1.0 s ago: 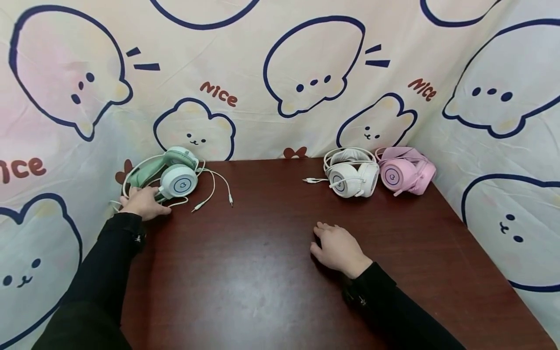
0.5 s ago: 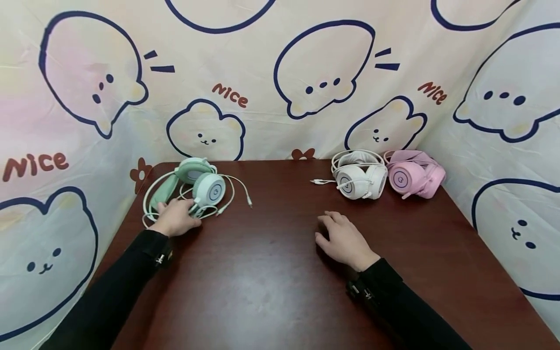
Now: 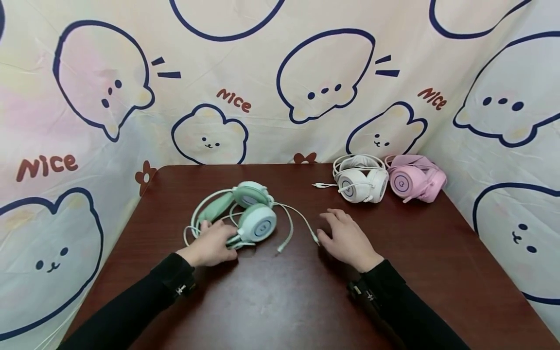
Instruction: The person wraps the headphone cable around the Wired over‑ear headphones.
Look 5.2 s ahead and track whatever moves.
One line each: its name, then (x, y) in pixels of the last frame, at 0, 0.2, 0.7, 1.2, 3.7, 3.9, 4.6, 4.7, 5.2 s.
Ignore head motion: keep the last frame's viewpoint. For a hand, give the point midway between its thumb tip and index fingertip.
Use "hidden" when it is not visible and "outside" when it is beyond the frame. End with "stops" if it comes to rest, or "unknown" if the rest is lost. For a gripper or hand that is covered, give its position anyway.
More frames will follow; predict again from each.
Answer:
mint green wired headphones: (238, 215) (262, 230) (274, 236) (272, 237) (271, 194) (270, 192) (270, 194) (270, 194) (267, 200)
left hand: (243, 251) (261, 264) (264, 230) (250, 228) (238, 187) (239, 185) (236, 183) (236, 183) (232, 179)
right hand: (330, 222) (335, 219) (336, 234) (335, 239) (293, 219) (294, 215) (296, 223) (293, 225) (285, 238)

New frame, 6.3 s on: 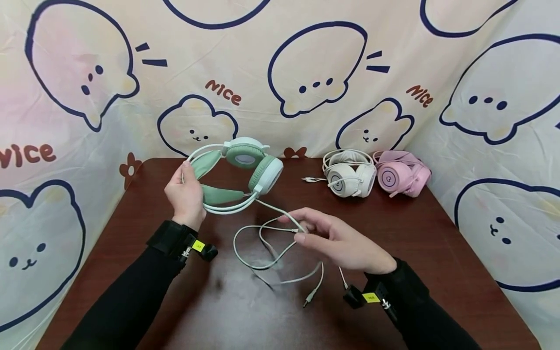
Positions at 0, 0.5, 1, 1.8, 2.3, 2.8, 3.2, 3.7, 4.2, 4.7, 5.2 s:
mint green wired headphones: (235, 176) (252, 203) (256, 217) (273, 232) (269, 214) (264, 197) (259, 186) (255, 181) (259, 194) (250, 190) (230, 182)
left hand: (201, 161) (223, 171) (237, 191) (256, 194) (242, 183) (228, 190) (223, 187) (217, 188) (224, 186) (216, 178) (200, 175)
right hand: (300, 228) (317, 189) (320, 183) (299, 187) (311, 184) (311, 202) (311, 211) (300, 224) (281, 234) (293, 237) (306, 241)

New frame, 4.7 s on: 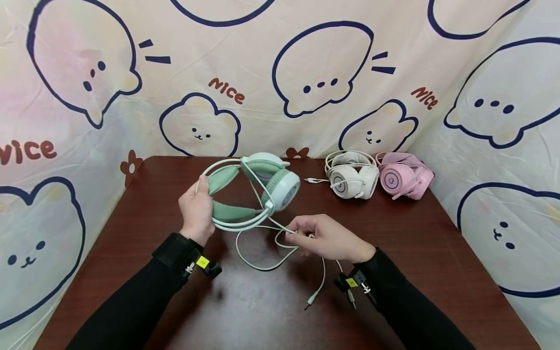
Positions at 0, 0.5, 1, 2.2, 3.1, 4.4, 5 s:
mint green wired headphones: (253, 191) (233, 182) (234, 180) (249, 209) (266, 233) (279, 225) (260, 184)
left hand: (218, 178) (202, 174) (203, 171) (225, 184) (247, 200) (250, 193) (224, 191)
right hand: (296, 239) (310, 243) (327, 248) (343, 199) (314, 173) (311, 191) (313, 209)

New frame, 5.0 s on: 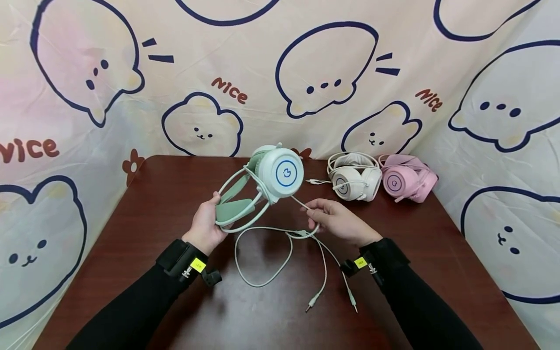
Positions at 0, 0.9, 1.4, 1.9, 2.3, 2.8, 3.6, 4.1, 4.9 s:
mint green wired headphones: (262, 185) (249, 182) (254, 195) (250, 193) (236, 180) (237, 190) (258, 230) (271, 254) (270, 234)
left hand: (226, 192) (213, 194) (219, 193) (215, 186) (203, 179) (207, 179) (243, 197) (264, 204) (243, 187)
right hand: (315, 211) (306, 234) (294, 237) (315, 237) (331, 244) (345, 210) (331, 187) (319, 196) (332, 188)

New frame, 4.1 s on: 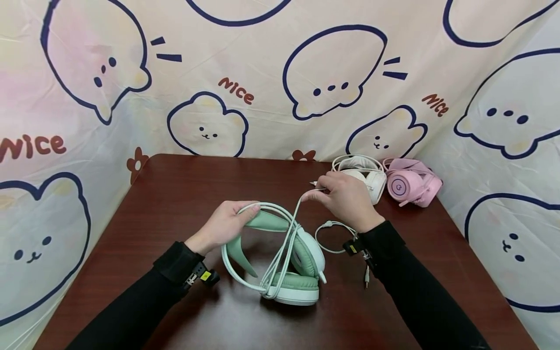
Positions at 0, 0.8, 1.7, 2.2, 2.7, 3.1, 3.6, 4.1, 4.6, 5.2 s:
mint green wired headphones: (277, 256) (276, 235) (254, 177) (258, 187) (261, 197) (246, 189) (240, 191) (264, 219) (286, 251) (289, 264)
left hand: (270, 206) (250, 188) (227, 186) (223, 193) (225, 191) (214, 182) (212, 179) (242, 187) (272, 208) (278, 211)
right hand: (325, 198) (338, 191) (307, 242) (291, 251) (305, 233) (322, 243) (346, 244) (354, 196) (337, 186) (330, 200)

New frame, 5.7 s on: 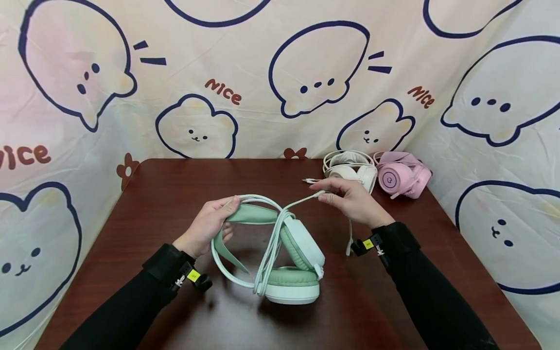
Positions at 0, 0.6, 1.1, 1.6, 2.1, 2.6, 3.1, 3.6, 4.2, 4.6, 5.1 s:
mint green wired headphones: (271, 251) (258, 193) (244, 183) (242, 191) (263, 212) (268, 223) (264, 223) (260, 228) (265, 228) (268, 222) (276, 214)
left hand: (253, 202) (222, 188) (207, 189) (206, 190) (238, 190) (247, 195) (246, 197) (238, 209) (277, 256) (262, 241) (260, 217)
right hand: (325, 192) (320, 209) (311, 230) (290, 237) (282, 216) (279, 232) (280, 239) (269, 228) (304, 203) (307, 212) (307, 227)

